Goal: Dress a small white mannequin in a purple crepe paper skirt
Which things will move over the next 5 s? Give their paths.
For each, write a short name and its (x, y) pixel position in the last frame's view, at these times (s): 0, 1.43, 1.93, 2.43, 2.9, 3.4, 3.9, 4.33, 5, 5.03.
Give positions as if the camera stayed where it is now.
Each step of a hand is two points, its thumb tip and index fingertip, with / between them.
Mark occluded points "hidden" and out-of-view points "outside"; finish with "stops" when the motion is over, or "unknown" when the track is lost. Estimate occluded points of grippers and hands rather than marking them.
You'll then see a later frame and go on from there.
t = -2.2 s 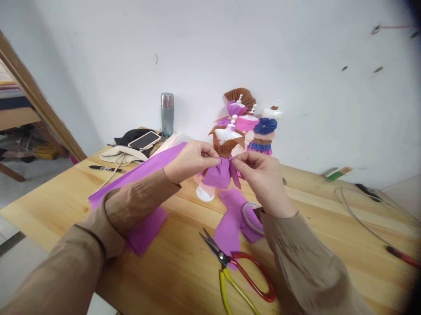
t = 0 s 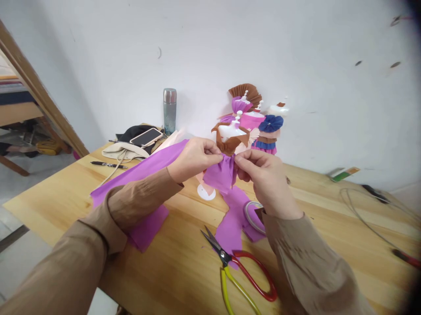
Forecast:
left hand: (222, 158)/(218, 162) (217, 157)/(216, 162) (214, 157)/(211, 163) (211, 155)/(209, 163) (208, 155)/(207, 161) (213, 151)/(204, 159) (223, 154)/(216, 157) (227, 157)/(216, 158) (218, 141)/(203, 155) (215, 141)/(199, 155)

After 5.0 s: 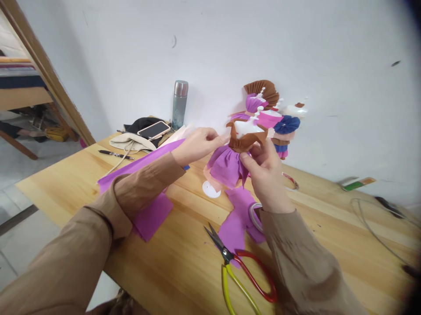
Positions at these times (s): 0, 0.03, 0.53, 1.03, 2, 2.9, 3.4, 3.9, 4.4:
left hand: (231, 137)/(214, 151) (228, 137)/(210, 150) (215, 175)/(205, 175) (206, 174)/(203, 176) unknown
right hand: (238, 152)/(244, 131) (238, 152)/(244, 131) (238, 152)/(244, 133) (238, 153)/(243, 134) (238, 151)/(244, 131) (238, 151)/(242, 135) stops

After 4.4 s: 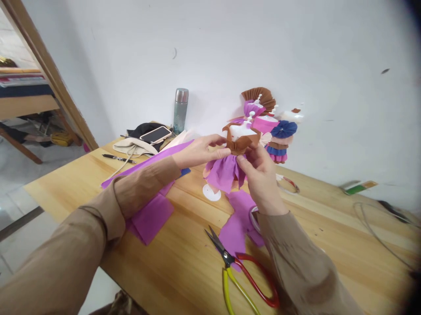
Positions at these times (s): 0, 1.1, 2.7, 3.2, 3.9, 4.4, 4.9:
roll of white double-sided tape: (256, 220) (256, 220) (256, 220) (256, 220) (269, 221) (286, 218) (300, 227)
left hand: (231, 151)/(229, 146) (238, 155)/(229, 156) (233, 154)/(229, 152) (212, 135)/(214, 127) (250, 261)/(238, 259) (233, 245)/(230, 248) (279, 215)/(279, 215)
right hand: (236, 154)/(240, 142) (249, 163)/(249, 152) (265, 180)/(258, 179) unknown

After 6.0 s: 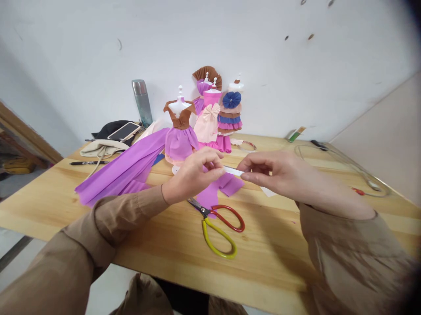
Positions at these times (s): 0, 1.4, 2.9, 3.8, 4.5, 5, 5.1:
roll of white double-sided tape: (230, 172) (233, 165) (223, 163) (232, 168) (236, 174) (238, 169) (237, 170)
scissors with red and yellow handles: (205, 213) (205, 213) (242, 207) (251, 193) (252, 187) (255, 184) (250, 183)
left hand: (222, 171)/(218, 176) (226, 171)/(218, 174) (225, 172)/(213, 173) (228, 186)/(218, 185) (236, 181)/(220, 183) (236, 181)/(220, 183) (239, 182)/(221, 183)
right hand: (236, 174)/(242, 181) (234, 164)/(240, 174) (260, 243)/(245, 217) (274, 198)/(240, 204) (275, 189)/(241, 197) (277, 185)/(240, 193) (266, 189)/(237, 194)

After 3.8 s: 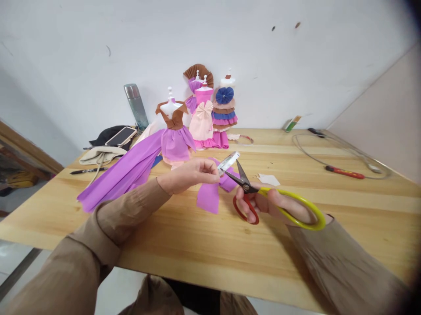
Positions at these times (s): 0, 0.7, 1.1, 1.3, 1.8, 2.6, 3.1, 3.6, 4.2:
roll of white double-sided tape: (227, 164) (231, 169) (232, 165) (231, 166) (230, 165) (229, 165) (229, 164) (232, 164) (213, 154)
scissors with red and yellow handles: (249, 187) (249, 181) (251, 177) (247, 177) (245, 178) (244, 178) (241, 181) (243, 180) (233, 191)
left hand: (225, 182)/(216, 182) (231, 176)/(217, 180) (231, 176)/(217, 179) (234, 177)/(217, 180) (234, 177)/(217, 180) (232, 177)/(217, 180) (233, 176)/(219, 179) (235, 177)/(218, 180) (217, 166)/(208, 168)
right hand: (271, 190)/(239, 199) (271, 181)/(239, 191) (272, 177)/(239, 188) (262, 181)/(236, 189) (253, 185)/(235, 191) (249, 186)/(237, 191) (247, 189)/(232, 192) (246, 185)/(235, 193) (225, 204)/(233, 204)

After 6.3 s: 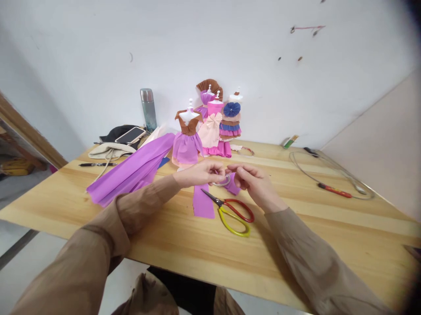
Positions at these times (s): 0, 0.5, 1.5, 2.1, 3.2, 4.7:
roll of white double-sided tape: (222, 179) (220, 178) (212, 178) stops
small strip of tape: (229, 170) (232, 175) (191, 157) (189, 170) (187, 167) hidden
left hand: (228, 181)/(218, 182) (226, 179)/(220, 181) (181, 176)/(182, 179) (182, 164)/(179, 167) (177, 166)/(178, 170) (172, 167)/(171, 168)
right hand: (235, 168)/(226, 169) (233, 174)/(238, 181) (194, 156)/(202, 164) (191, 171)/(196, 175) (195, 167)/(199, 173) (202, 137)/(224, 102)

